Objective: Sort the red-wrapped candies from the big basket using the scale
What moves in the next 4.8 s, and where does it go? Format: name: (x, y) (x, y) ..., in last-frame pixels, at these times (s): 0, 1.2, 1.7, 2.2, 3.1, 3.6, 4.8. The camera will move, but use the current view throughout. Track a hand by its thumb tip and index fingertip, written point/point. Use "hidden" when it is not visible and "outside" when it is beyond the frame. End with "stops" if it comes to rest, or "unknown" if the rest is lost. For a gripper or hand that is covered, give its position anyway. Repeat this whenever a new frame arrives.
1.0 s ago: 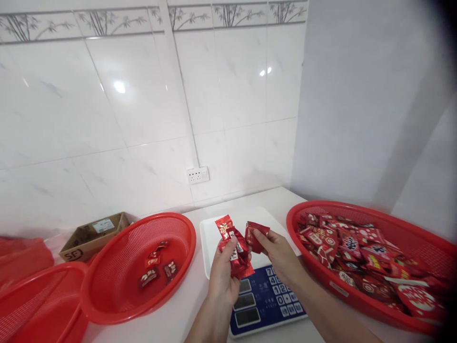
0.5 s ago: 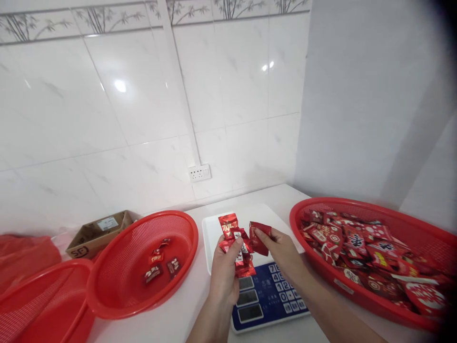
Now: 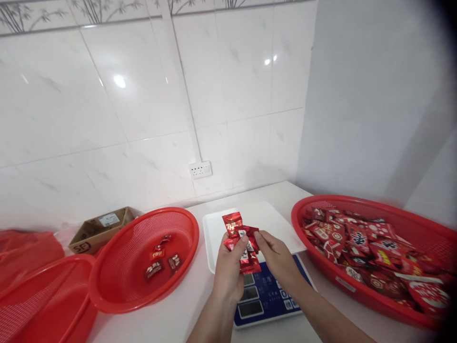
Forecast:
small red candy with yellow label: hidden hidden hidden hidden hidden (282, 215) (227, 216)
maroon candy packet with gold lettering: hidden hidden hidden hidden hidden (307, 241) (235, 237)
red candy packet with white emblem and edges: hidden hidden hidden hidden hidden (312, 224) (257, 220)
right hand: (253, 232)/(244, 236) (358, 248)/(352, 224) (381, 274)/(354, 252) (367, 237)/(353, 221) (372, 233)/(357, 216) (303, 233)/(293, 217) (252, 223)/(251, 219)

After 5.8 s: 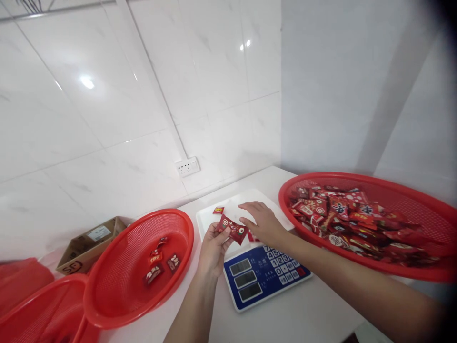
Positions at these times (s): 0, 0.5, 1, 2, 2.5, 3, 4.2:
maroon candy packet with gold lettering: (233, 230) (222, 225) (237, 234) (236, 226) (231, 233) stops
red candy packet with white emblem and edges: (253, 235) (253, 237) (250, 217) stops
left hand: (230, 227)/(225, 225) (223, 230)/(218, 228) (230, 236)/(230, 238) (235, 227)/(223, 216) (227, 230)/(221, 224) (232, 237)/(225, 231) (242, 244)/(235, 240)
right hand: (242, 218)/(237, 208) (248, 238)/(245, 236) (241, 218)/(244, 234) (267, 211)/(260, 201) (365, 246)/(342, 217) (365, 204)/(348, 189) (353, 218)/(346, 220)

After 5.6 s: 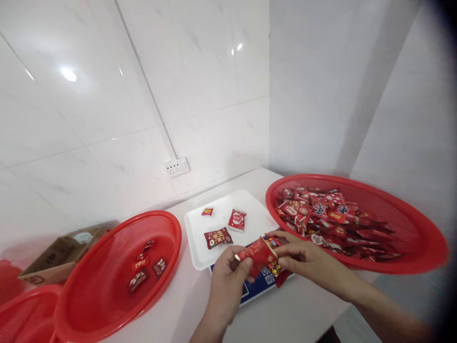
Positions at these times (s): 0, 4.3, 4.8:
bright red candy packet with gold ends: (256, 255) (218, 218) (218, 218)
right hand: (273, 261)/(267, 263) (247, 230)/(243, 234) (249, 235)/(243, 223)

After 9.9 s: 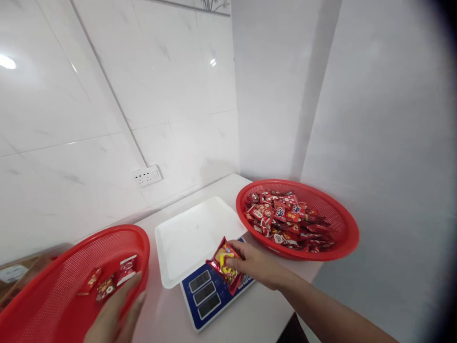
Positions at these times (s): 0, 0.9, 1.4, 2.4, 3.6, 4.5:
red and yellow snack packet: (226, 264) (206, 258) (198, 236) stops
left hand: (154, 293)/(152, 276) (185, 253)/(192, 260) (158, 245)/(157, 239) (167, 247)/(167, 242) (163, 252)/(163, 246) (163, 252)/(162, 248)
right hand: (226, 265)/(220, 256) (209, 255)/(206, 249) (210, 253)/(207, 241) (290, 245)/(276, 227) (289, 208)/(283, 198) (288, 189)/(285, 187)

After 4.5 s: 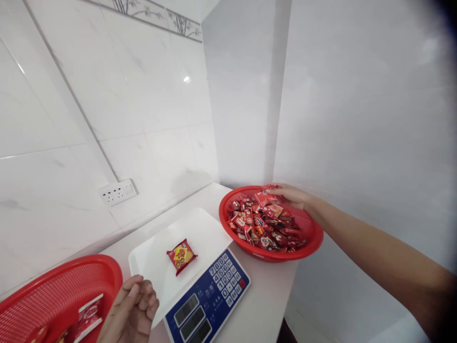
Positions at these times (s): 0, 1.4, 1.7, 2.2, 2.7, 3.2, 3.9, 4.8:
flat red packet with blue-white emblem: (267, 197) (246, 203) (249, 199) (243, 194) (187, 225) (149, 275) (126, 273) (186, 228)
dark red candy with round white label: hidden hidden hidden hidden (196, 242) (163, 300) (135, 303) (142, 299)
dark red wrapped candies: hidden hidden hidden hidden (211, 237) (197, 248) stops
left hand: (140, 286)/(139, 279) (131, 288)/(133, 283) (125, 291)/(127, 286) (127, 288)/(129, 284) (155, 277)/(162, 260) (154, 273)/(168, 273) (125, 282)/(134, 280) (138, 281)/(136, 269)
right hand: (265, 195)/(262, 193) (245, 200)/(247, 198) (246, 198)/(248, 196) (243, 190)/(246, 188) (189, 219)/(192, 219) (157, 261)/(159, 260) (195, 223)/(192, 213) (194, 228)/(195, 229)

